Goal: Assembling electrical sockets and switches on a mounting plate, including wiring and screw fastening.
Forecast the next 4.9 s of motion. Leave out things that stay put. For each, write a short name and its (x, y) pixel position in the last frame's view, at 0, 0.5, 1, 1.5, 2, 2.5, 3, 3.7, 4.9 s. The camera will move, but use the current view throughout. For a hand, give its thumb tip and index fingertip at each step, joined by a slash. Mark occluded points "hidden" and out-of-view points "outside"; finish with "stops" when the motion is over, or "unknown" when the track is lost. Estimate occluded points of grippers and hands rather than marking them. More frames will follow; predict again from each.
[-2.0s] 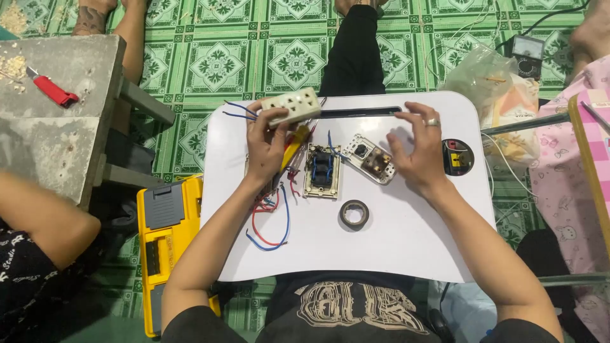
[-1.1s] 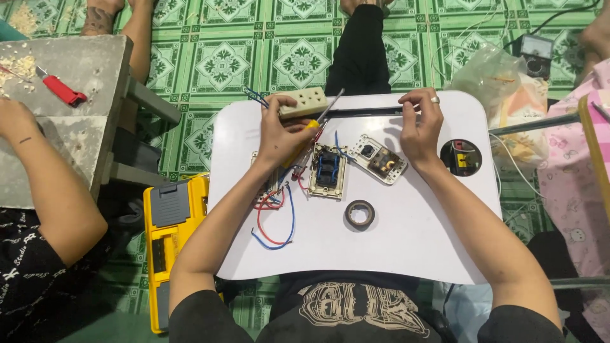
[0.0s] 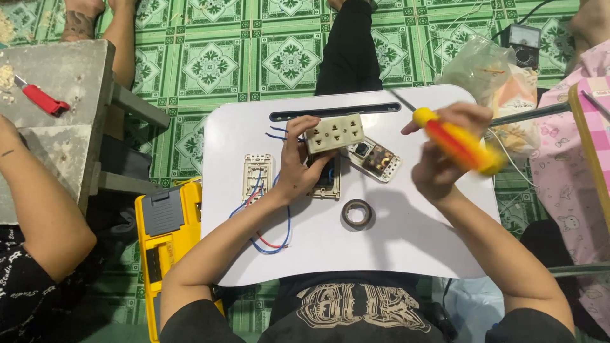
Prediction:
cream triple socket: (334, 134) (341, 141) (347, 147) (351, 145) (390, 190) (398, 205) (389, 200) (399, 199) (399, 219)
yellow and red screwdriver: (450, 137) (441, 143) (433, 157) (450, 150) (483, 94) (400, 132) (399, 139) stops
black electrical tape roll: (356, 214) (356, 214) (356, 214) (356, 214) (356, 214) hidden hidden (356, 214) (251, 136)
white plate with dimmer module: (376, 159) (376, 159) (376, 159) (376, 159) (376, 159) (376, 159) (376, 159) (376, 159) (354, 158)
left hand: (333, 148)/(318, 122) (335, 157)/(327, 123) (337, 162)/(337, 135) (344, 163)/(337, 134) (375, 213)/(377, 175) (379, 219)/(390, 187) (379, 213)/(385, 182) (344, 230)/(346, 208) (259, 141)/(260, 133)
right hand: (430, 140)/(439, 114) (443, 157)/(447, 132) (421, 168)/(437, 146) (445, 163)/(453, 139) (468, 104)/(471, 99) (395, 142)/(406, 132) (380, 227)/(375, 165) (399, 224)/(377, 163) (379, 161)/(381, 160)

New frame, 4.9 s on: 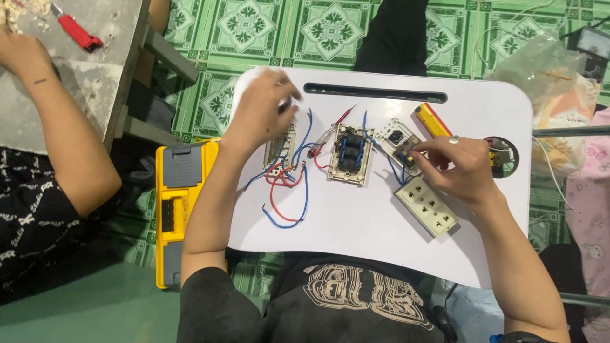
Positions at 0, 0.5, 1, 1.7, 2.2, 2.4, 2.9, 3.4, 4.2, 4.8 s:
switch panel with blue jumper wires: (350, 154) (350, 154) (349, 156) (362, 155) (366, 155) (371, 160) (374, 163) (372, 158) stops
white plate with dimmer module: (401, 145) (389, 148) (392, 142) (428, 137) stops
left hand: (292, 110)/(295, 101) (272, 141)/(260, 139) (340, 171)/(350, 134) (345, 160)/(350, 148) (331, 193)/(335, 191) (339, 195)/(342, 188) (358, 163)/(377, 144) (352, 159)/(367, 145) (364, 148)/(363, 149) (355, 148)/(357, 147)
right hand: (415, 153)/(418, 152) (412, 156)/(417, 153) (405, 158)/(410, 156) (366, 175)/(365, 165) (370, 177)/(371, 166) (371, 183)/(382, 152) (375, 179)/(391, 150) (368, 184)/(382, 142) (387, 167)/(384, 144) (395, 170)/(384, 167)

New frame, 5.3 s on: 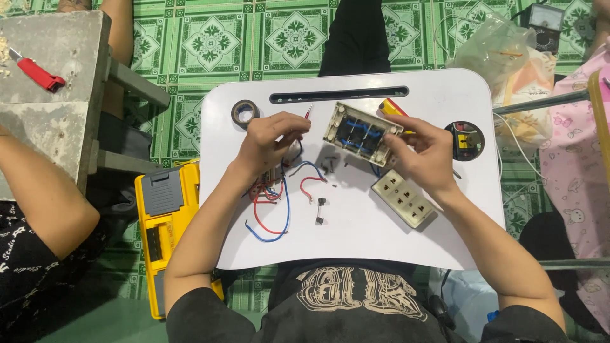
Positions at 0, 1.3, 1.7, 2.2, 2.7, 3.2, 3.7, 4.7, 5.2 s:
switch panel with blue jumper wires: (361, 135) (378, 124) (381, 116) (385, 109) (384, 111) stops
left hand: (304, 128)/(312, 127) (314, 178)/(315, 170) (307, 183)/(319, 161) (335, 185)/(343, 165) (330, 173)/(338, 171) (335, 172)/(338, 172) (241, 98)/(244, 93) (272, 122)/(278, 116) (328, 170)/(339, 169)
right hand: (386, 140)/(385, 115) (406, 122)/(406, 106) (408, 116)/(409, 100) (411, 108)/(412, 90) stops

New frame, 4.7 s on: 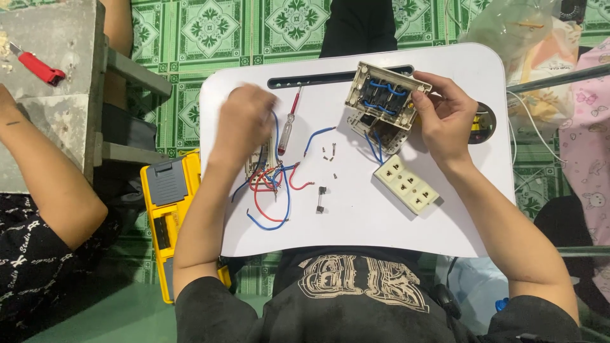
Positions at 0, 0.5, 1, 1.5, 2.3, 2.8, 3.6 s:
left hand: (268, 109)/(273, 103) (328, 158)/(339, 156) (333, 151)/(334, 153) (334, 156)/(335, 158) (325, 161)/(339, 165) (330, 160)/(334, 164) (238, 103)/(242, 93)
right hand: (412, 90)/(414, 71) (413, 91)/(414, 73) (414, 89)/(415, 71) (415, 88)/(418, 67) (416, 90)/(416, 70) (408, 92)/(408, 71) (420, 82)/(421, 61)

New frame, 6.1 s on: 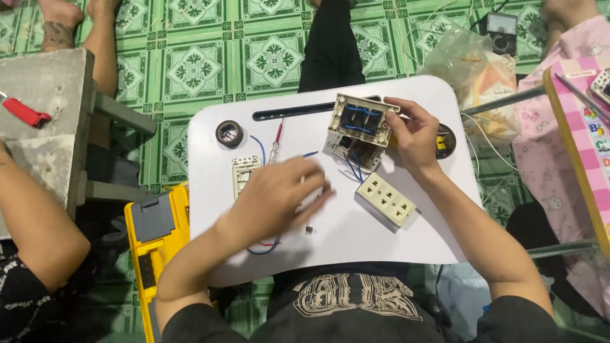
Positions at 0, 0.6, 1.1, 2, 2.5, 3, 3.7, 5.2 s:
yellow and red screwdriver: hidden (395, 143) (395, 143) (395, 143) (395, 143) (395, 143) (395, 143) (360, 144)
switch panel with blue jumper wires: (363, 120) (368, 116) (367, 118) (367, 120) (367, 117) (367, 118) (330, 139) (246, 105)
white plate with dimmer module: (355, 151) (355, 151) (355, 151) (355, 151) (355, 151) (355, 151) (355, 151) (338, 144)
left hand: (321, 198)/(320, 195) (313, 189)/(319, 190) (280, 156)/(286, 156) (288, 180)/(292, 176) (274, 162)/(280, 156) (230, 124)/(233, 123) (324, 156)/(323, 120) (252, 121)/(232, 98)
right hand: (386, 113)/(385, 98) (394, 111)/(393, 95) (397, 110)/(395, 97) (395, 111)/(394, 99) (393, 110)/(393, 98) (391, 110)/(390, 98) (368, 135)/(365, 116) (354, 160)/(357, 134)

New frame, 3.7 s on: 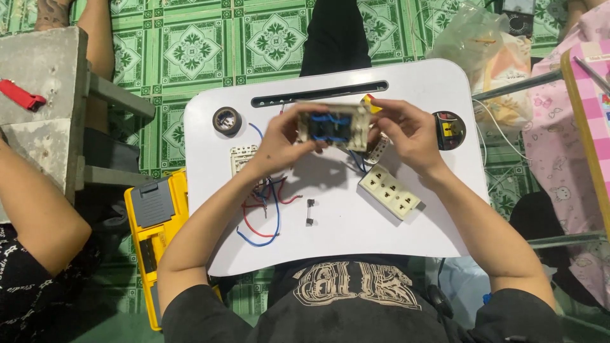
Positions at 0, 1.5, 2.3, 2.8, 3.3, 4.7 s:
yellow and red screwdriver: (371, 103) (363, 132) (385, 114) (389, 153) (394, 129) (447, 89)
switch panel with blue jumper wires: (333, 127) (245, 90) (304, 142) (324, 159) (328, 160) (330, 160)
white plate with dimmer module: (372, 152) (342, 132) (362, 123) (354, 132) (365, 125) (370, 129)
left hand: (327, 145)/(325, 106) (251, 107)/(230, 82) (306, 157)/(305, 125) (319, 177)/(320, 136) (312, 173)/(322, 130) (336, 177)/(345, 144)
right hand: (373, 122)/(370, 102) (357, 149)/(361, 121) (371, 138)/(377, 101) (371, 140)/(361, 136) (380, 138)/(380, 111) (429, 102)/(425, 85)

